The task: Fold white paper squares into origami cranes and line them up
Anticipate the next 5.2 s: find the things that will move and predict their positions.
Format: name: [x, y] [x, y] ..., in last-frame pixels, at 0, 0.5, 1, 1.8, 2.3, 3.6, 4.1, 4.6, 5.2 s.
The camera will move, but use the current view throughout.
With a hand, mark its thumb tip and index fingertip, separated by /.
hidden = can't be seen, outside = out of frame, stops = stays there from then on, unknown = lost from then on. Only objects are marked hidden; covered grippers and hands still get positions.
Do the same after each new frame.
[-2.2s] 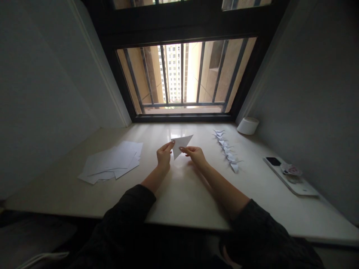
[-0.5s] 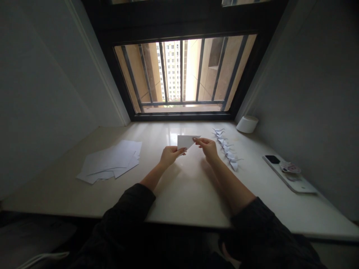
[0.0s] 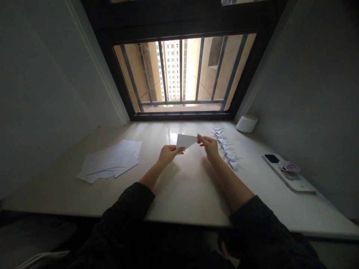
white origami paper square: [186, 140] [181, 140] [181, 145] [178, 138] [180, 139] [179, 140] [180, 140] [180, 145] [184, 146]
left hand: [184, 148]/[184, 150] [180, 147]/[180, 149] [178, 148]/[175, 151] [180, 145]/[180, 147] [169, 138]/[169, 140] [159, 137]/[163, 140] [177, 143]/[175, 134] [175, 142]/[175, 142] [183, 151]/[184, 148]
right hand: [199, 135]/[197, 141] [210, 132]/[204, 136] [186, 150]/[188, 153] [182, 146]/[181, 150] [184, 146]/[184, 152] [184, 146]/[184, 151] [184, 147]/[184, 151] [185, 144]/[185, 154] [189, 144]/[188, 139]

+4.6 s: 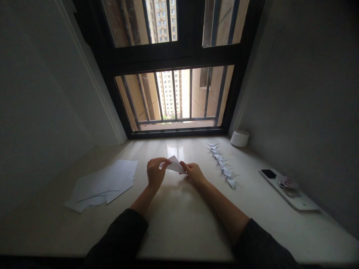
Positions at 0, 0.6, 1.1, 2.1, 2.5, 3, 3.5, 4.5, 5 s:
white origami paper square: [175, 164] [179, 166] [176, 161] [177, 156] [177, 154] [176, 154] [172, 159] [175, 164] [175, 169]
left hand: [170, 162]/[170, 163] [178, 171]/[179, 169] [164, 161]/[165, 158] [165, 162]/[165, 162] [165, 159]/[165, 158] [164, 159]/[163, 157] [166, 159]/[163, 152] [172, 163]/[170, 159] [173, 165]/[173, 161]
right hand: [180, 164]/[181, 174] [184, 164]/[183, 158] [187, 159]/[184, 158] [189, 158]/[189, 160] [189, 157]/[189, 159] [187, 158]/[188, 158] [183, 163]/[183, 162] [180, 163]/[180, 158] [179, 165]/[178, 161]

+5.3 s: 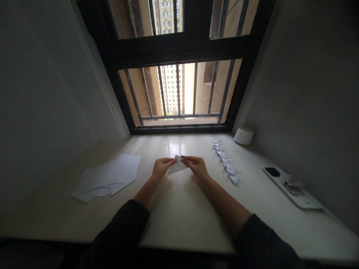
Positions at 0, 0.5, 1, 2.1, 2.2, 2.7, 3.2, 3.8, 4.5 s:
white origami paper square: [178, 165] [181, 158] [178, 158] [181, 155] [181, 155] [180, 156] [178, 157] [178, 159] [176, 154]
right hand: [182, 160]/[182, 156] [180, 160]/[180, 161] [180, 160]/[181, 163] [185, 156]/[186, 160] [188, 154]/[189, 158] [190, 153]/[192, 159] [188, 158]/[189, 163] [187, 158]/[186, 157] [182, 159]/[182, 163]

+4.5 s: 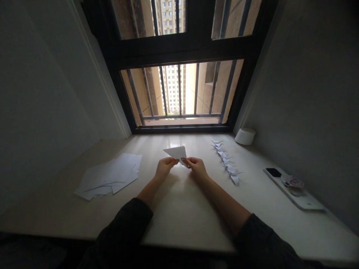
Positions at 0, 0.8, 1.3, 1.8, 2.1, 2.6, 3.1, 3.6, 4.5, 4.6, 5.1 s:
left hand: [178, 160]/[178, 160] [165, 152]/[165, 152] [162, 151]/[165, 154] [168, 153]/[171, 155] [167, 152]/[171, 156] [160, 150]/[164, 149] [174, 157]/[174, 151] [171, 156]/[172, 153] [168, 153]/[168, 153] [167, 152]/[166, 152] [174, 156]/[170, 152]
right hand: [183, 159]/[183, 163] [180, 164]/[181, 169] [180, 164]/[182, 169] [189, 155]/[189, 159] [188, 156]/[188, 160] [188, 157]/[188, 160] [186, 160]/[185, 158] [185, 161]/[183, 154] [182, 167]/[185, 167] [184, 163]/[186, 165] [190, 155]/[189, 158]

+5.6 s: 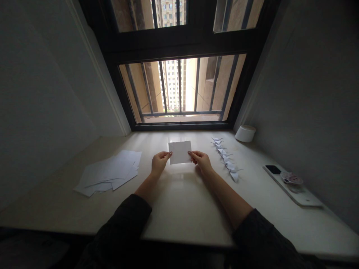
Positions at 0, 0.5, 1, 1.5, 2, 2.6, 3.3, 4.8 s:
left hand: [172, 152]/[172, 155] [174, 152]/[172, 155] [174, 154]/[172, 150] [177, 155]/[171, 144] [177, 155]/[177, 152] [176, 155]/[177, 151] [178, 157]/[177, 155] [179, 154]/[174, 148]

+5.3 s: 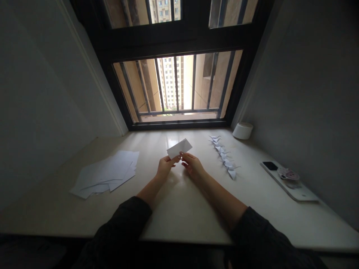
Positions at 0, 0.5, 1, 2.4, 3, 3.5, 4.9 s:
left hand: [179, 157]/[179, 157] [180, 158]/[180, 159] [177, 154]/[178, 153] [173, 154]/[173, 154] [174, 155]/[173, 154] [178, 159]/[177, 157] [176, 155]/[175, 154]

